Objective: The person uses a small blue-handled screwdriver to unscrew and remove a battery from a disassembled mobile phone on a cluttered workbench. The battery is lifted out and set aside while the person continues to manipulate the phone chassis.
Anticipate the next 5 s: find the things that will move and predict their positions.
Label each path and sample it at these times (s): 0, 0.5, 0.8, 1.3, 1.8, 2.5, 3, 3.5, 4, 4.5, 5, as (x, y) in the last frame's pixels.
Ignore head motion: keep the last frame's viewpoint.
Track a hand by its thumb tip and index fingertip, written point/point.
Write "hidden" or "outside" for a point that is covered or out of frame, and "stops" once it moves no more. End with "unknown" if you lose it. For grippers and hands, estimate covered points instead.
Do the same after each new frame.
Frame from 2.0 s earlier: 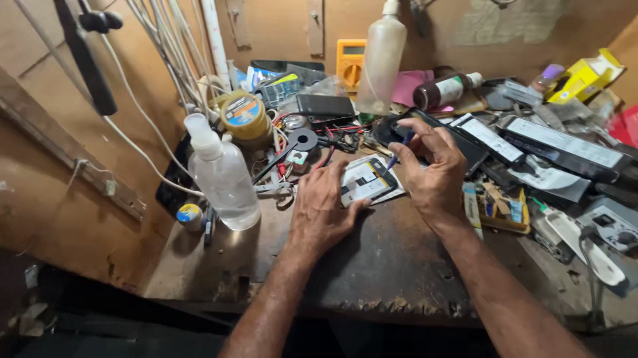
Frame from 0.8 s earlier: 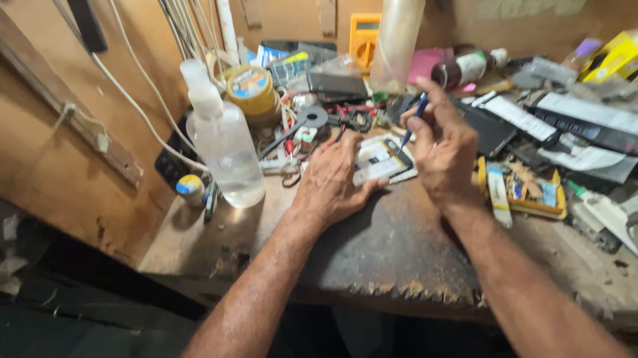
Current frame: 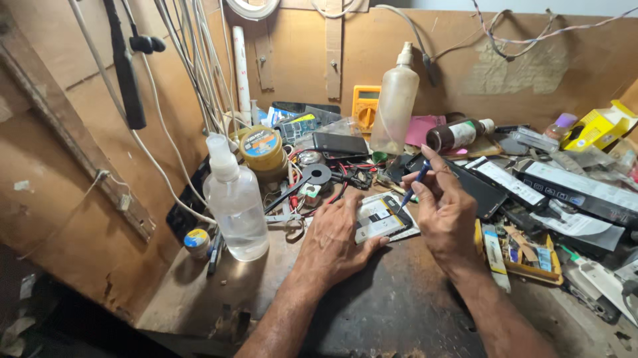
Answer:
small blue-handled screwdriver: (416, 183) (420, 178) (439, 178) (427, 182) (416, 183) (420, 179) (422, 179) (450, 177) (451, 177) (433, 176) (436, 176)
opened phone chassis with battery: (375, 220) (377, 217) (383, 219) (382, 219) (378, 218) (376, 218) (380, 218) (403, 229) (402, 229) (389, 225) (390, 224)
left hand: (383, 243)/(363, 197) (384, 242)/(362, 198) (393, 244)/(369, 199) (393, 246)/(369, 199) (389, 242)/(366, 197) (385, 240)/(364, 196) (390, 244)/(369, 197) (421, 261)/(393, 202) (413, 261)/(392, 204) (401, 252)/(381, 199) (399, 252)/(381, 200)
right hand: (412, 184)/(423, 149) (409, 187)/(422, 150) (434, 182)/(456, 141) (423, 185)/(438, 148) (410, 181)/(424, 146) (411, 182)/(436, 141) (409, 186)/(430, 148) (435, 189)/(460, 139) (443, 188)/(466, 140) (415, 187)/(439, 143) (415, 192)/(447, 143)

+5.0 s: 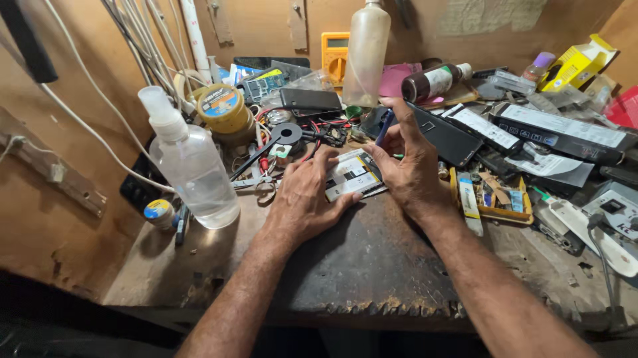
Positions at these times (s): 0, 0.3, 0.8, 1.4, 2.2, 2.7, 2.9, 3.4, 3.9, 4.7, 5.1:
small blue-handled screwdriver: (383, 130) (383, 130) (378, 127) (378, 126) (379, 127) (385, 134) (388, 128) (391, 131) (415, 131) (422, 141) (420, 139)
right hand: (368, 146)/(389, 99) (375, 139)/(390, 93) (373, 133)/(383, 92) (363, 135)/(379, 97) (372, 135)/(382, 97) (381, 126)/(389, 90) (382, 130)/(393, 94) (385, 137)/(401, 91) (404, 141)/(436, 93) (413, 142)/(445, 111) (411, 141)/(444, 104)

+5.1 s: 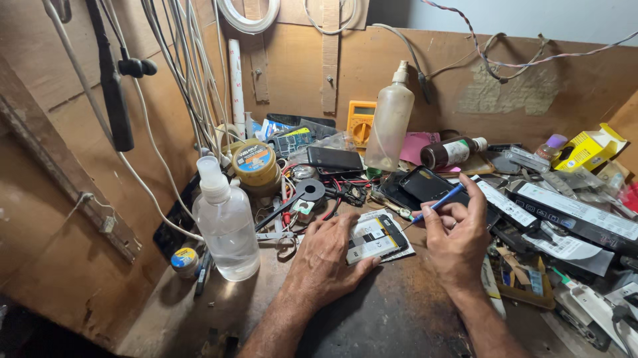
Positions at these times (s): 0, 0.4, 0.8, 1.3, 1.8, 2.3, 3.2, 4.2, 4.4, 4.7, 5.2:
small blue-handled screwdriver: (436, 206) (428, 205) (425, 204) (423, 203) (424, 204) (406, 193) (399, 192) (414, 193) (413, 193) (427, 187) (427, 203)
right hand: (427, 207)/(461, 176) (420, 210)/(449, 173) (414, 212)/(445, 174) (412, 212)/(439, 173) (414, 208)/(441, 170) (402, 196)/(426, 158) (385, 201)/(405, 165) (406, 197)/(431, 162) (404, 197)/(429, 162) (419, 192)/(449, 158) (418, 207)/(442, 171)

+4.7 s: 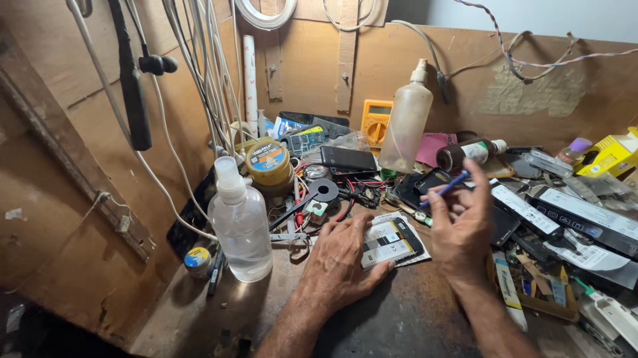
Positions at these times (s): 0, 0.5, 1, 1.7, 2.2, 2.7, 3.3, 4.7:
small blue-handled screwdriver: (443, 190) (442, 206) (449, 210) (434, 208) (428, 210) (426, 209) (424, 208) (428, 212)
right hand: (433, 194)/(466, 161) (433, 210)/(458, 174) (439, 212)/(464, 177) (425, 212)/(450, 176) (419, 214)/(443, 178) (415, 216)/(437, 177) (414, 210)/(430, 175) (420, 215)/(443, 176)

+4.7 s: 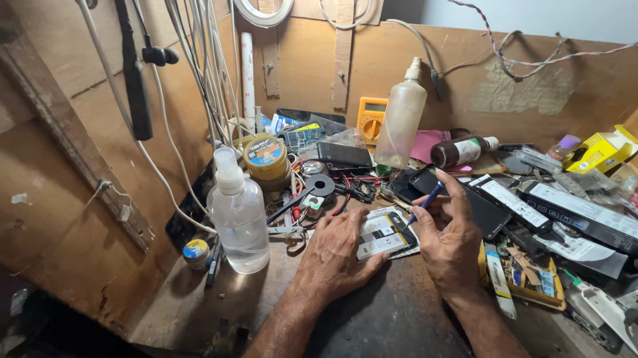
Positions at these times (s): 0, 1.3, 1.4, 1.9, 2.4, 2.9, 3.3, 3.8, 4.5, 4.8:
small blue-handled screwdriver: (424, 207) (422, 198) (422, 198) (444, 202) (451, 199) (436, 208) (438, 220) (429, 245) (423, 240) (421, 240)
left hand: (384, 258)/(365, 212) (385, 258)/(368, 211) (384, 258)/(368, 210) (383, 258)/(363, 211) (375, 256)/(347, 199) (378, 253)/(349, 203) (380, 251)/(358, 205) (381, 250)/(362, 208) stops
right hand: (416, 210)/(438, 171) (414, 204)/(437, 167) (413, 205)/(437, 167) (437, 201)/(471, 170) (442, 197)/(476, 171) (424, 208)/(446, 185) (434, 219)/(447, 199) (428, 248)/(437, 243) (416, 240)/(416, 226) (414, 237)/(415, 227)

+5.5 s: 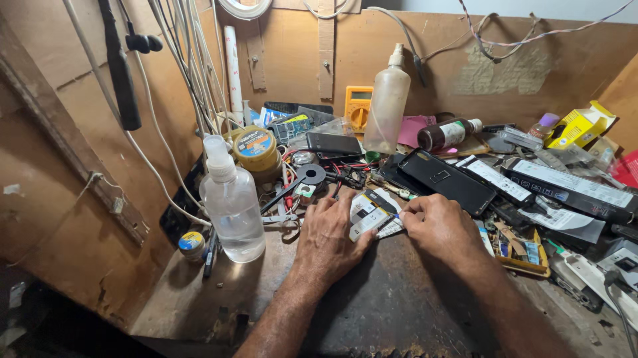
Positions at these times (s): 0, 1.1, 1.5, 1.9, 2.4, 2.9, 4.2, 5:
small blue-handled screwdriver: (398, 216) (412, 227) (412, 230) (406, 221) (405, 221) hidden (396, 213) (406, 219)
right hand: (405, 215)/(406, 212) (405, 224)/(409, 215) (404, 230)/(406, 220) (405, 218)/(410, 218) (397, 219)/(403, 213) (401, 223)/(405, 219) (395, 217)/(396, 210) (402, 215)/(403, 209)

